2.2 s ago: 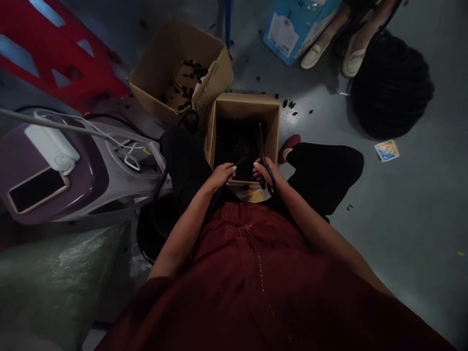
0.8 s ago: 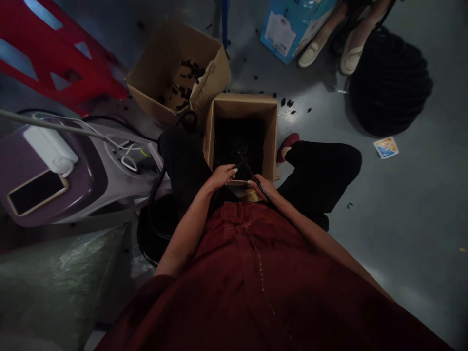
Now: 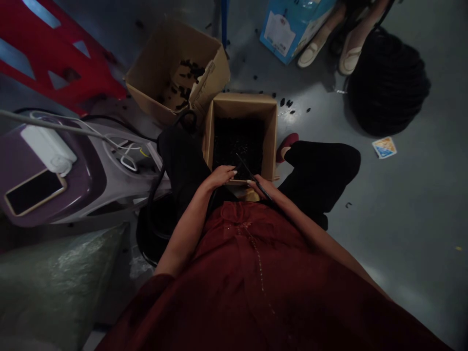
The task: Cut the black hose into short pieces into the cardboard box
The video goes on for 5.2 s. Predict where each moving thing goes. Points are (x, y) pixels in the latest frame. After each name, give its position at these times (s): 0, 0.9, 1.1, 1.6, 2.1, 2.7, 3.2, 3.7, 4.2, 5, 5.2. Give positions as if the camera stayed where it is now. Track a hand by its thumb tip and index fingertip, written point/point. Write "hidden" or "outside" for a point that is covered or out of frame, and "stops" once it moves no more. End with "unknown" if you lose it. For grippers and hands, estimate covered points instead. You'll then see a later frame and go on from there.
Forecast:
black hose: (212, 204) (209, 194) (208, 179) (209, 156) (215, 146) (222, 143) (221, 151) (221, 154) (220, 164) (226, 161) (227, 159)
large black scissors: (252, 176) (253, 174) (254, 160) (253, 124) (251, 118) (251, 119) (250, 122) (249, 125) (247, 135) (256, 111) (260, 108)
left hand: (236, 173)/(235, 178) (232, 163)/(234, 166) (232, 144)/(235, 143) (224, 118)/(226, 117) (226, 101)/(227, 99) (234, 101)/(235, 104) (239, 112)/(241, 111) (238, 118)/(238, 118) (236, 128)/(238, 128) (247, 124)/(246, 123) (244, 121)/(245, 121)
right hand: (246, 182)/(250, 183) (248, 178)/(252, 183) (251, 165)/(252, 170) (247, 128)/(253, 136) (245, 119)/(246, 125) (245, 124)/(246, 123) (244, 126)/(245, 123) (245, 126)/(247, 131) (244, 136)/(248, 141) (248, 119)/(250, 116) (251, 114)/(253, 113)

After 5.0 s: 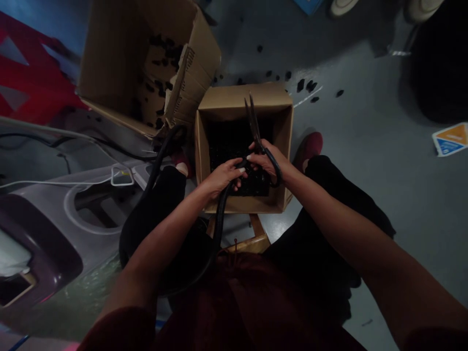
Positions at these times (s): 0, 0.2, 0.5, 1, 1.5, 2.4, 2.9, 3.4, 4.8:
black hose: (218, 234) (218, 232) (211, 227) (213, 226) (210, 228) (214, 230) (211, 231) (210, 231) (220, 225)
large black scissors: (259, 143) (264, 138) (254, 149) (248, 159) (249, 161) (249, 168) (250, 166) stops
left hand: (245, 170)/(244, 160) (240, 166)/(241, 165) (219, 148)/(223, 145) (220, 148)/(224, 142) (225, 152)/(232, 152) (226, 160)/(229, 163) (230, 163)/(233, 168) (230, 163)/(235, 163) (219, 153)/(222, 145)
right hand: (246, 158)/(250, 150) (250, 150)/(254, 144) (244, 161)/(250, 155) (240, 172)/(245, 163) (240, 172)/(244, 166) (245, 173)/(250, 172) (245, 172)/(251, 170) (247, 171)/(254, 169) (245, 170)/(253, 174)

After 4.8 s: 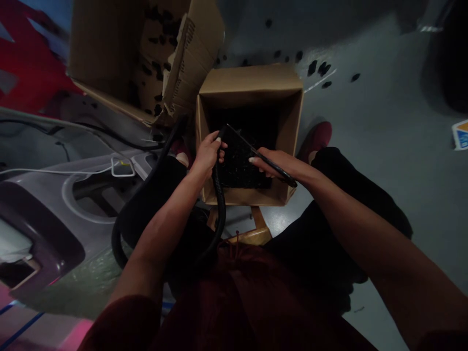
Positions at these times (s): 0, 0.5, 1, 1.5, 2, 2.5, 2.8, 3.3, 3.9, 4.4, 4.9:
large black scissors: (257, 154) (253, 152) (260, 143) (256, 149) (254, 151) (253, 151) (254, 153) (257, 157) (258, 148) (257, 153) (255, 155)
left hand: (221, 141)/(224, 133) (228, 144)/(233, 139) (226, 140)/(231, 143) (225, 134)/(226, 139) (231, 139)/(234, 136) (232, 141)/(237, 143) (231, 142)/(235, 144) (232, 147)/(236, 149) (230, 144)/(236, 140) (221, 141)/(225, 136) (229, 144)/(234, 141)
right hand: (249, 161)/(257, 164) (250, 149)/(246, 165) (247, 148)/(253, 152) (245, 162)/(252, 150) (244, 164)/(250, 153) (246, 158)/(250, 156) (250, 161)/(252, 158) (253, 164)/(257, 162) (249, 155)/(254, 154) (249, 160)/(254, 155) (248, 165)/(252, 155)

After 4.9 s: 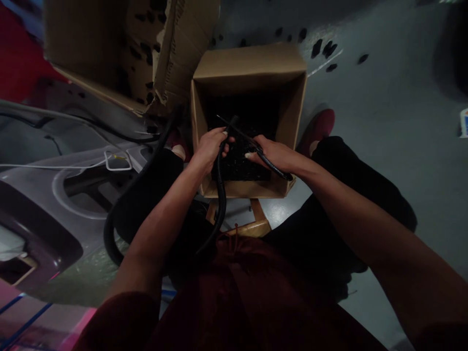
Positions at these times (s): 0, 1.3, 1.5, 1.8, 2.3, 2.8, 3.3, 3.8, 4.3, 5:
black hose: (221, 212) (220, 214) (221, 214) (220, 214) (218, 215) (222, 211) (222, 201) (222, 206) (216, 205) (218, 208)
large black scissors: (254, 145) (251, 149) (251, 149) (252, 151) (252, 149) (256, 139) (260, 133) (258, 139) (256, 141) (252, 151)
left hand: (226, 134)/(232, 131) (227, 136)/(227, 141) (226, 138)/(228, 141) (227, 139)/(229, 143) (234, 146)/(237, 150) (231, 132)/(236, 132) (218, 123)/(222, 114) (225, 124)/(228, 126) (235, 132)/(236, 138) (233, 140)/(232, 146)
right hand: (247, 156)/(251, 146) (248, 157)/(252, 154) (248, 157)/(252, 154) (248, 158)/(252, 155) (244, 156)/(254, 153) (249, 147)/(256, 145) (251, 142)/(257, 140) (249, 148)/(252, 142) (247, 152)/(253, 142) (250, 157)/(253, 155)

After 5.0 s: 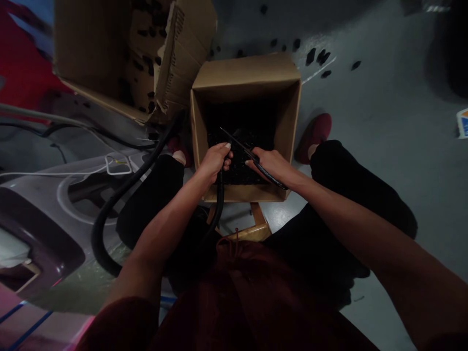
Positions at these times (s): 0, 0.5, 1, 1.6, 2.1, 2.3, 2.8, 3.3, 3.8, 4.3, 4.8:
black hose: (218, 213) (221, 212) (217, 208) (214, 205) (213, 204) (211, 205) (217, 206) (215, 209) (213, 205) stops
large black scissors: (251, 156) (257, 149) (261, 145) (256, 149) (257, 147) (254, 146) (255, 145) (254, 152) (261, 148) (258, 151) (256, 152)
left hand: (231, 146)/(230, 152) (231, 151)/(235, 146) (227, 138)/(229, 135) (223, 133)/(224, 130) (232, 142)/(236, 135) (233, 141)/(238, 134) (235, 138)/(237, 142) (231, 145)/(235, 150) (227, 138)/(227, 143) (220, 136)/(221, 139) (228, 137)/(230, 138)
right hand: (249, 162)/(252, 160) (254, 157)/(261, 153) (252, 152)/(260, 149) (250, 158)/(255, 155) (249, 157)/(254, 151) (249, 155)/(253, 147) (250, 154)/(256, 149) (250, 158)/(256, 156) (252, 154)/(261, 154) (248, 159)/(255, 156) (247, 159)/(251, 155)

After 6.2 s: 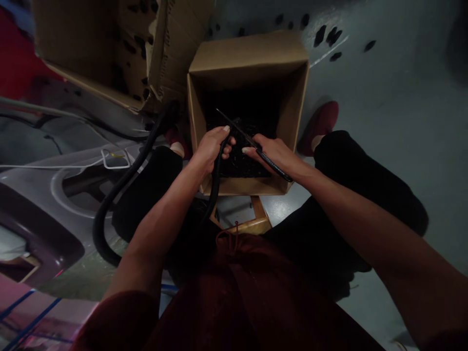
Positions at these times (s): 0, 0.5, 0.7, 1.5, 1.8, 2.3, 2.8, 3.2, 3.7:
black hose: (213, 200) (214, 201) (215, 198) (225, 197) (230, 197) (225, 190) (225, 190) (200, 181) (196, 181)
large black scissors: (252, 143) (256, 149) (258, 141) (278, 100) (283, 93) (291, 83) (297, 78) (271, 100) (259, 124)
left hand: (232, 126)/(230, 136) (232, 130)/(232, 137) (236, 121)/(234, 129) (252, 113)/(258, 105) (261, 130)/(260, 112) (263, 130)/(262, 137) (261, 126)/(261, 133) (223, 93)/(225, 95) (225, 103)/(223, 95)
right hand: (244, 150)/(251, 151) (243, 150)/(254, 154) (246, 145)/(254, 149) (260, 107)/(259, 114) (257, 107)/(260, 101) (262, 104)/(273, 96) (270, 105)/(279, 88) (256, 118)/(261, 114) (247, 138)/(252, 133)

